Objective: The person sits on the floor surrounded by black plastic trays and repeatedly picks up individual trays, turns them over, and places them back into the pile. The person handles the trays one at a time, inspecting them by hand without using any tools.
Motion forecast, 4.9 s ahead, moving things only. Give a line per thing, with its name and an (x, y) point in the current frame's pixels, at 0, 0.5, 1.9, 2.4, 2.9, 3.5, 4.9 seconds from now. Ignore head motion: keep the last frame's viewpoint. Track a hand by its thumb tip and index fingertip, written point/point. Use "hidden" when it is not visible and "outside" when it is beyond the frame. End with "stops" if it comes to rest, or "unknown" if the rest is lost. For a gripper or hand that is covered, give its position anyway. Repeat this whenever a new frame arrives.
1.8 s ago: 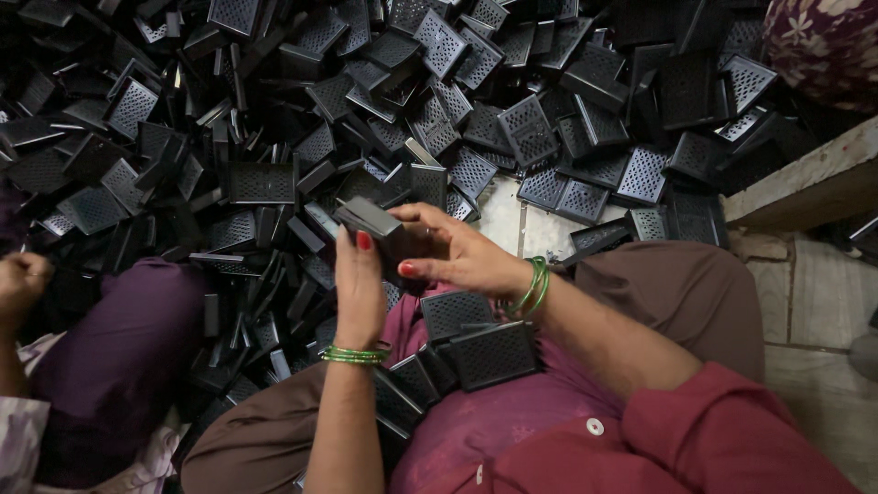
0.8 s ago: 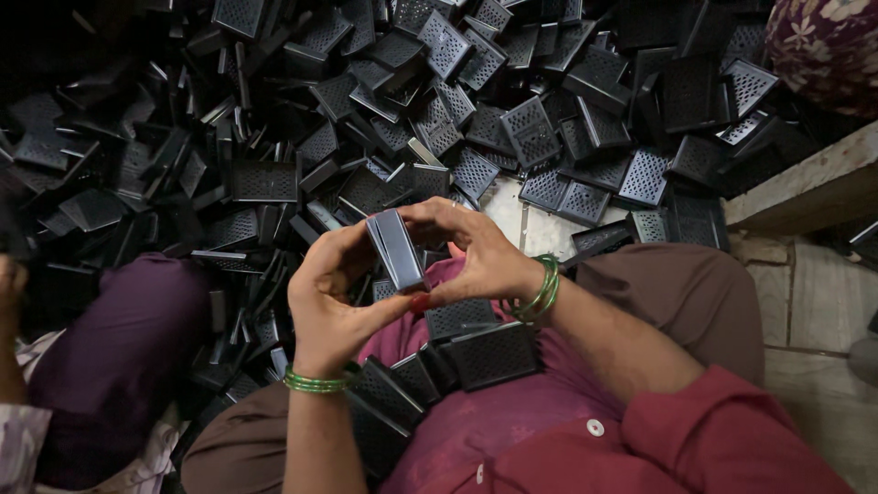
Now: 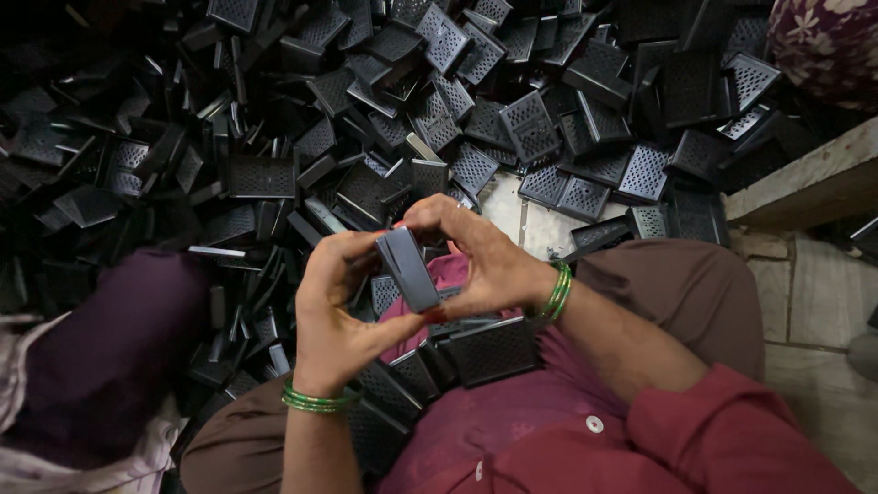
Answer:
black perforated plastic case: (407, 270) (402, 292) (383, 267) (440, 282) (513, 328) (512, 334) (520, 252)
stack of black plastic cases: (391, 394) (391, 394) (391, 394) (391, 394) (392, 403) (422, 379) (412, 379)
left hand: (424, 313)/(378, 240) (418, 339)/(371, 265) (354, 250)/(350, 278) (380, 301)/(368, 284) (386, 425)/(372, 361) (428, 386)/(441, 315) (419, 392)/(426, 317)
right hand: (428, 318)/(409, 226) (423, 348)/(396, 246) (400, 279)/(390, 242) (449, 281)/(426, 249) (504, 336)/(492, 305) (530, 364)/(495, 297) (525, 280)/(515, 255)

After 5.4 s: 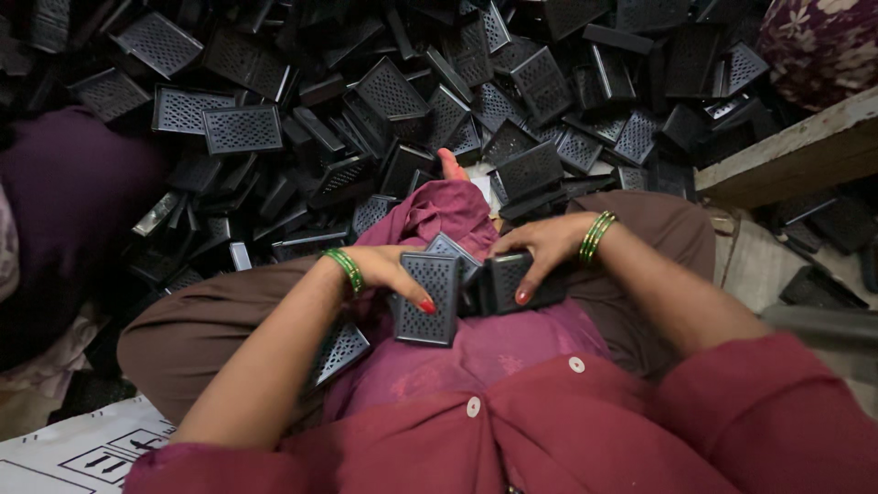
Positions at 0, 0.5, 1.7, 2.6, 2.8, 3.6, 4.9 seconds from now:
black perforated plastic case: (513, 281) (529, 272) (551, 223) (549, 212) (536, 201) (521, 219) hidden
stack of black plastic cases: (427, 298) (454, 297) (429, 301) (194, 96) hidden hidden hidden
black perforated plastic case: (540, 288) (550, 279) (522, 180) (523, 161) (520, 138) (493, 156) hidden
left hand: (424, 309)/(448, 277) (450, 310)/(476, 266) (431, 308)/(445, 311) (223, 126)/(244, 89) outside outside (401, 336)/(394, 298)
right hand: (523, 304)/(492, 273) (540, 295)/(503, 267) (541, 216)/(529, 206) (558, 200)/(538, 186) (547, 194)/(528, 183) (527, 206)/(513, 195) unknown

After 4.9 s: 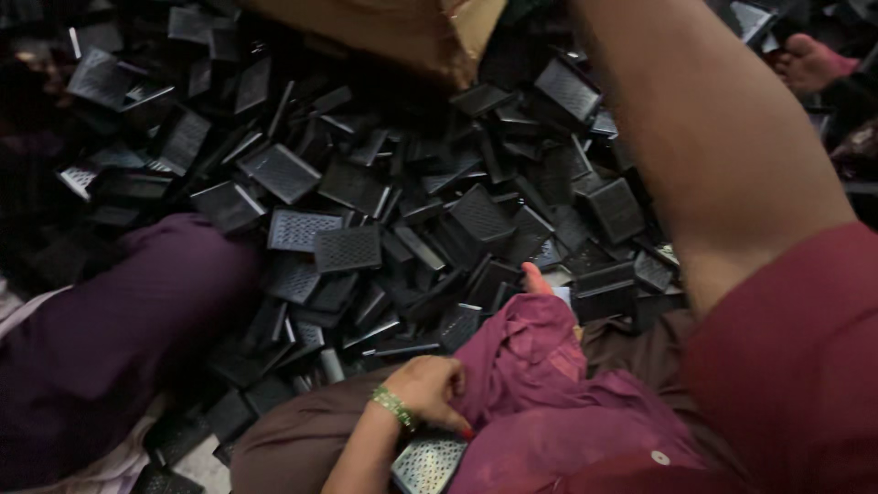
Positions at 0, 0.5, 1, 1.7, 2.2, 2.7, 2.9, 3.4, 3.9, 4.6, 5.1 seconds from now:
black perforated plastic case: (428, 462) (448, 473) (429, 467) (336, 239) hidden hidden hidden hidden hidden hidden hidden
black perforated plastic tray: hidden hidden hidden (544, 274) (503, 322) (496, 321) (500, 319) (537, 289) (441, 288) (440, 281) (472, 293)
black perforated plastic tray: hidden hidden hidden hidden hidden hidden hidden (420, 257) (425, 285) (427, 282) (469, 293)
left hand: (464, 437)/(453, 393) (474, 470)/(468, 408) (465, 436)/(459, 410) (292, 239)/(282, 236) unknown

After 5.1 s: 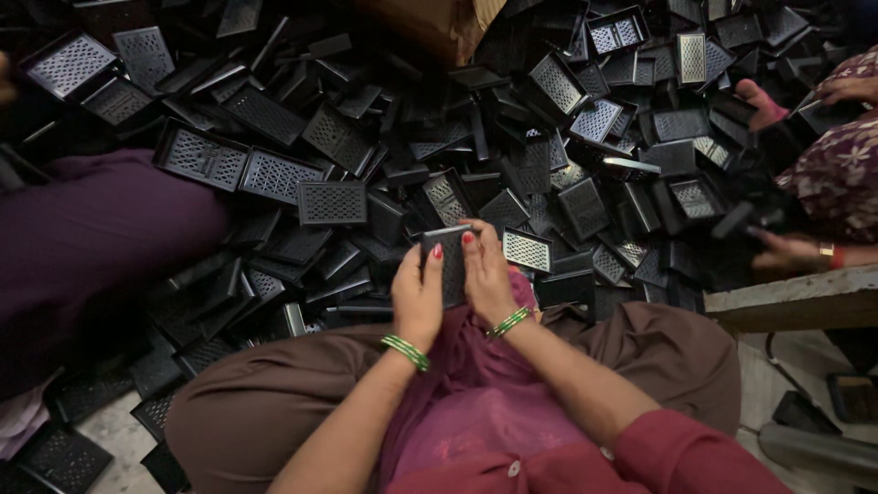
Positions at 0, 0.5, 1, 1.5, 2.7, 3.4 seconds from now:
black perforated plastic tray: (447, 263) (496, 330) (497, 369) stops
black perforated plastic tray: (444, 263) (493, 330) (497, 366) stops
black perforated plastic tray: hidden hidden hidden (420, 188) (447, 252) (454, 250)
black perforated plastic tray: hidden hidden hidden (477, 196) (459, 249) (458, 250)
left hand: (436, 254)/(434, 245) (443, 255)/(428, 252) (389, 252)/(402, 205) (434, 206)/(414, 172) (432, 240)/(450, 224) (436, 232)/(434, 241)
right hand: (469, 237)/(463, 224) (496, 301)/(494, 296) (459, 164)/(448, 141) (494, 192)/(489, 169) (452, 249)/(460, 204) (473, 233)/(470, 236)

